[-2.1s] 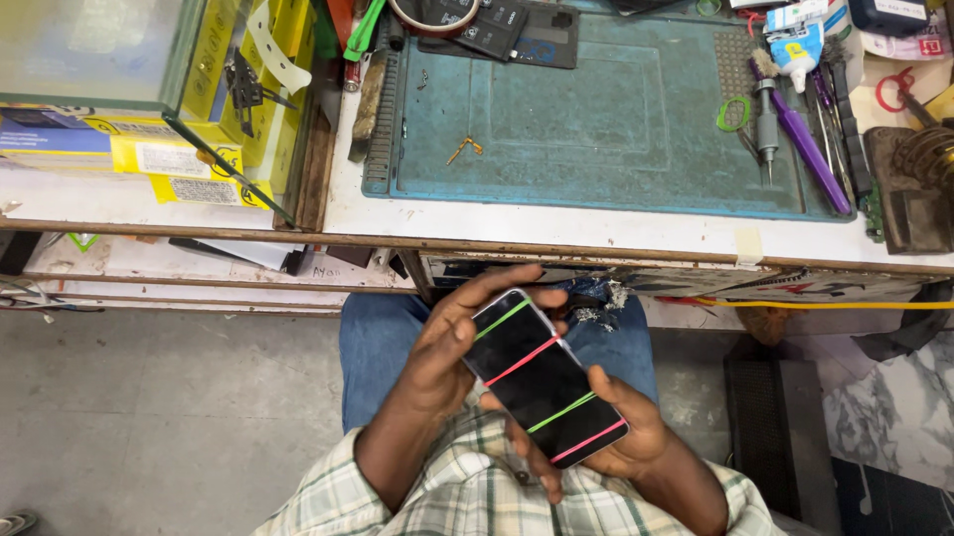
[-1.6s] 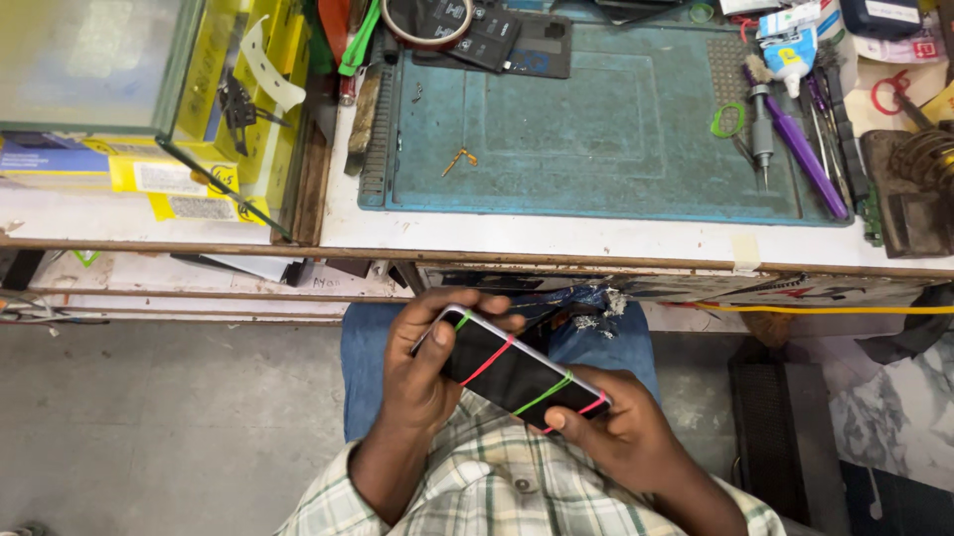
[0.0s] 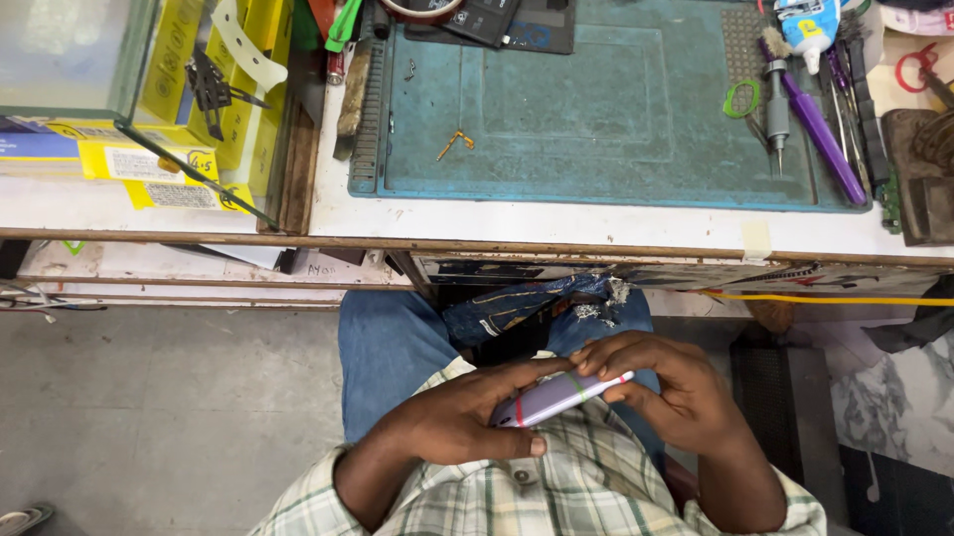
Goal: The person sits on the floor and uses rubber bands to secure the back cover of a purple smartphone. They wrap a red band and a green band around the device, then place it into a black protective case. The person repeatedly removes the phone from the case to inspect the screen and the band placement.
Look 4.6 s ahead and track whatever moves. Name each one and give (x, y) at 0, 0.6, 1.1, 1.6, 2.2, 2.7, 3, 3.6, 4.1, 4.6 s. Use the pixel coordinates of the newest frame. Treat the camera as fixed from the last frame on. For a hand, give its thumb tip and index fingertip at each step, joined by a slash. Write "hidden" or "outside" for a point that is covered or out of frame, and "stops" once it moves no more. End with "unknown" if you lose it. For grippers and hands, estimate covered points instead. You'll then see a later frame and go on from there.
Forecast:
purple smartphone with red and green rubber bands: (559, 398) (564, 365) (560, 359) (567, 359) (564, 354) (541, 336) (537, 337) (540, 342) (556, 413) (544, 413)
left hand: (542, 453)/(566, 367) (550, 432)/(550, 329) (558, 424)/(543, 318) (558, 429)/(563, 335) (582, 445)/(531, 319) (567, 404)/(506, 290) (562, 400)/(510, 292) (559, 413)/(516, 303) (542, 474)/(613, 387) (536, 447)/(573, 385)
right hand: (607, 395)/(604, 377) (573, 405)/(606, 359) (576, 398)/(588, 371) (587, 394)/(621, 335) (599, 340)/(618, 299) (576, 380)/(590, 353) (578, 374)/(580, 362) (603, 356)/(616, 329) (633, 358)/(615, 321) (598, 425)/(621, 338)

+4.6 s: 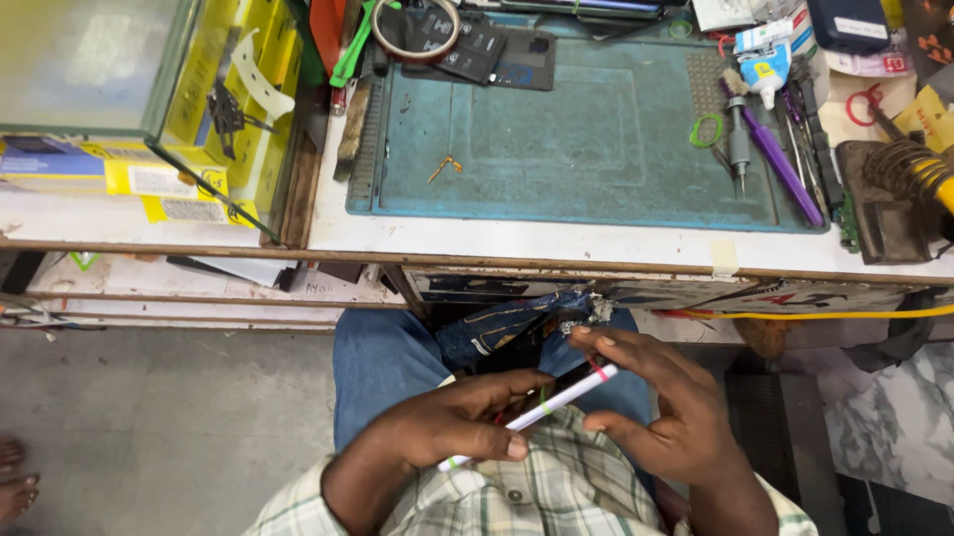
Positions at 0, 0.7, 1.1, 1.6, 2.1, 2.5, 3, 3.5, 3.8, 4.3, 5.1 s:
purple smartphone with red and green rubber bands: (529, 417) (532, 415) (535, 405) (536, 395) (509, 403) (509, 410) (539, 393) (610, 124) (630, 63) (649, 38) (642, 48)
left hand: (521, 449)/(560, 393) (448, 333)/(540, 376) (532, 424)/(518, 373) (509, 425)/(501, 315) (483, 383)/(481, 354) (500, 361)/(480, 373) (543, 362)/(513, 363) (582, 78)/(598, 60) outside outside outside
right hand: (579, 426)/(598, 342) (567, 423)/(562, 403) (568, 417)/(570, 399) (574, 395)/(571, 376) (539, 385)/(516, 384) (540, 427)/(512, 391) (567, 461)/(542, 372) (640, 171)/(604, 100) (642, 114)/(609, 58) (706, 36)/(602, 56) (705, 35)/(609, 39)

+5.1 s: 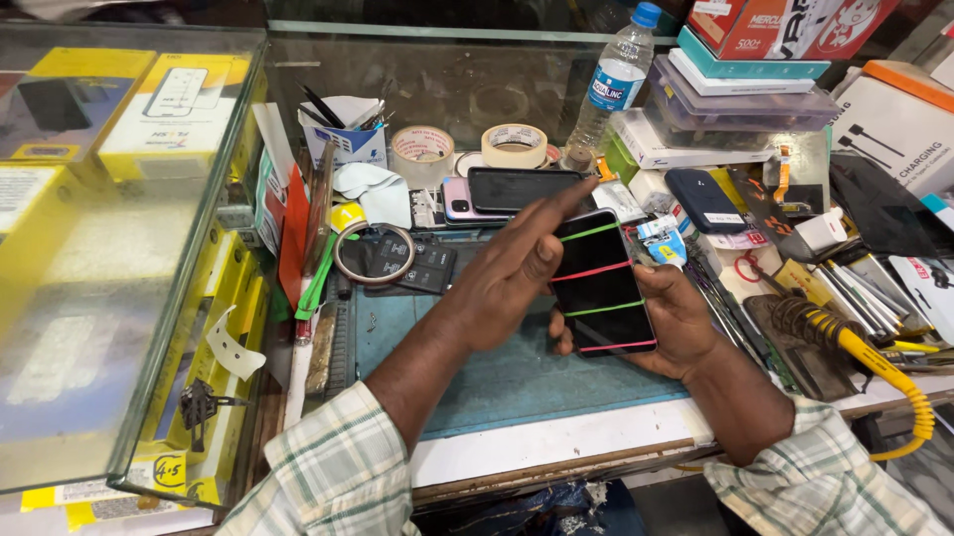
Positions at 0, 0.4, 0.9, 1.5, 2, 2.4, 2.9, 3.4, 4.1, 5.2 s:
purple smartphone with red and green rubber bands: (599, 283) (597, 284) (598, 288) (586, 291) (584, 280) (586, 281) (590, 279) (589, 285) (593, 289) (650, 249)
black protective phone case: (525, 189) (525, 189) (525, 189) (525, 189) (525, 189) (525, 189) (525, 189) (525, 189) (525, 189) (502, 189)
left hand: (546, 238)/(587, 181) (550, 236)/(566, 205) (545, 253)/(570, 207) (567, 268)/(574, 212) (534, 247)/(534, 247) (536, 254)/(531, 243) (543, 273)/(550, 248) (552, 268)/(550, 244) (563, 326)/(563, 213) (478, 171)/(462, 168)
right hand: (639, 263)/(562, 265) (637, 257)/(561, 258) (637, 261)/(563, 269) (572, 345)/(584, 247) (572, 327)/(604, 233) (577, 323)/(608, 240) (587, 304)/(609, 256) (583, 316)/(612, 248) (571, 348)/(594, 243) (636, 269)/(637, 231)

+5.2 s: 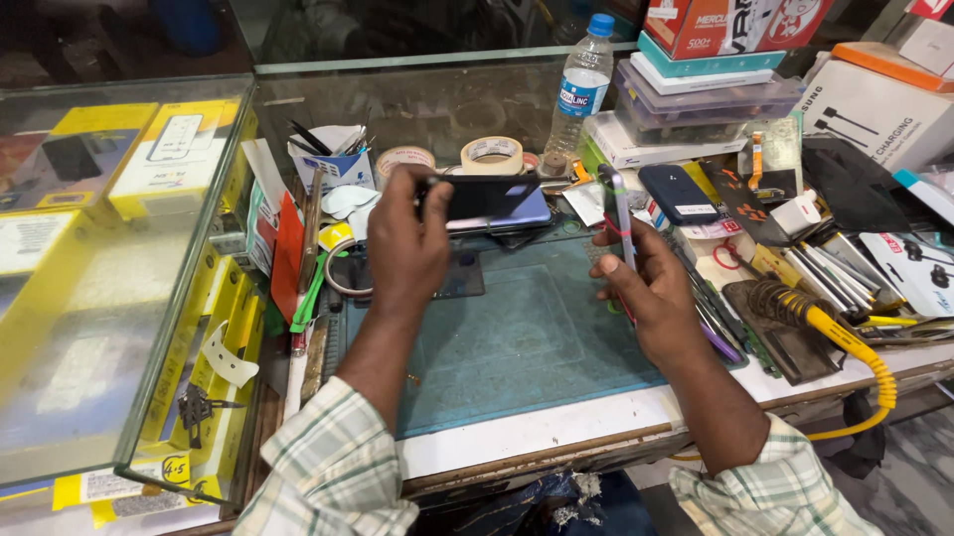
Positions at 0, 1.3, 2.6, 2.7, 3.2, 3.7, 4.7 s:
purple smartphone with red and green rubber bands: (622, 241) (591, 248) (568, 290) (567, 290) (560, 292) (550, 271) (517, 249)
black protective phone case: (477, 197) (509, 312) (559, 287) (558, 286) (557, 293) (550, 272) (517, 250)
left hand: (446, 182)/(432, 180) (520, 276)/(497, 256) (505, 237)/(507, 225) (505, 246)/(510, 214) (532, 256)/(536, 230) (504, 220)/(511, 206) (454, 198)/(472, 189)
right hand: (608, 262)/(610, 225) (583, 290)/(620, 211) (572, 289)/(581, 240) (569, 291)/(577, 241) (575, 275)/(571, 244) (620, 250)/(591, 232) (584, 285)/(562, 263)

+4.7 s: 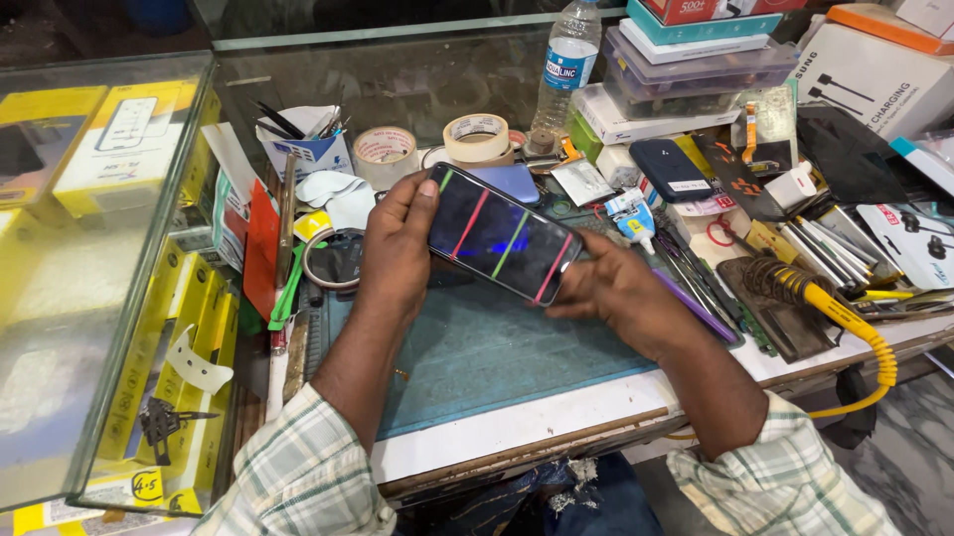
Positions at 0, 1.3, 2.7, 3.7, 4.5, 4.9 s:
purple smartphone with red and green rubber bands: (498, 235) (530, 251) (533, 253) (534, 256) (531, 258) (564, 228)
black protective phone case: (498, 237) (530, 252) (533, 254) (534, 258) (531, 259) (563, 229)
left hand: (430, 184)/(449, 173) (486, 214)/(502, 194) (478, 212)/(510, 206) (457, 204)/(502, 204) (500, 228)/(504, 195) (408, 172)/(430, 167)
right hand: (568, 270)/(545, 248) (522, 309)/(559, 212) (530, 306)/(570, 209) (534, 311)/(562, 218) (535, 315)/(557, 221) (545, 286)/(594, 199)

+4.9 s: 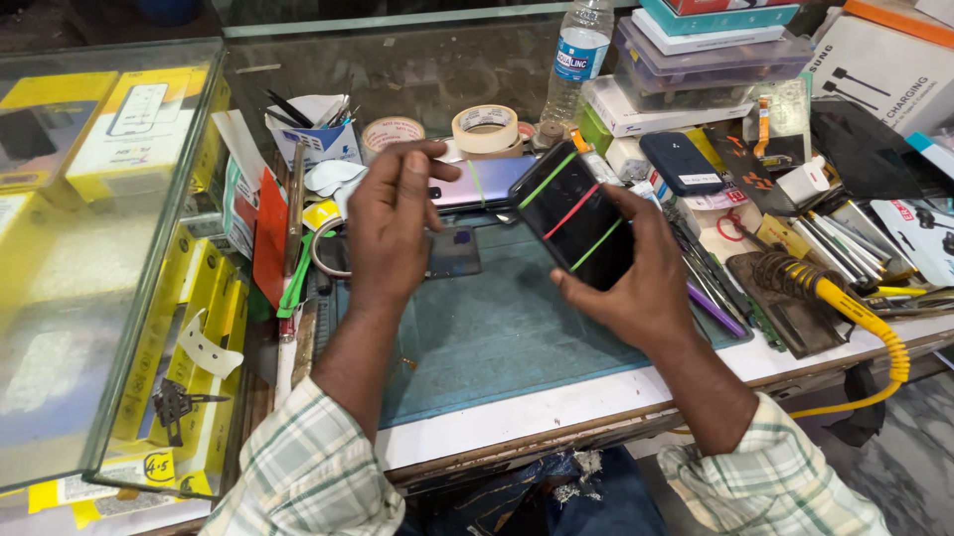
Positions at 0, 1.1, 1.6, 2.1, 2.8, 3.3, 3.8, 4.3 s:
purple smartphone with red and green rubber bands: (578, 219) (542, 257) (541, 257) (542, 258) (542, 262) (544, 265) (541, 263) (586, 220)
black protective phone case: (577, 220) (541, 259) (539, 258) (540, 260) (541, 264) (543, 266) (539, 265) (585, 222)
left hand: (422, 159)/(444, 154) (509, 302)/(503, 178) (504, 301)/(505, 175) (505, 299)/(506, 174) (507, 303)/(504, 187) (507, 306)/(503, 190) (507, 306)/(500, 195) (413, 158)/(415, 146)
right hand: (557, 277)/(609, 190) (548, 312)/(567, 221) (549, 311)/(568, 215) (549, 311)/(566, 216) (550, 314)/(566, 223) (552, 315)/(568, 227) (552, 314)/(560, 218) (570, 277)/(608, 185)

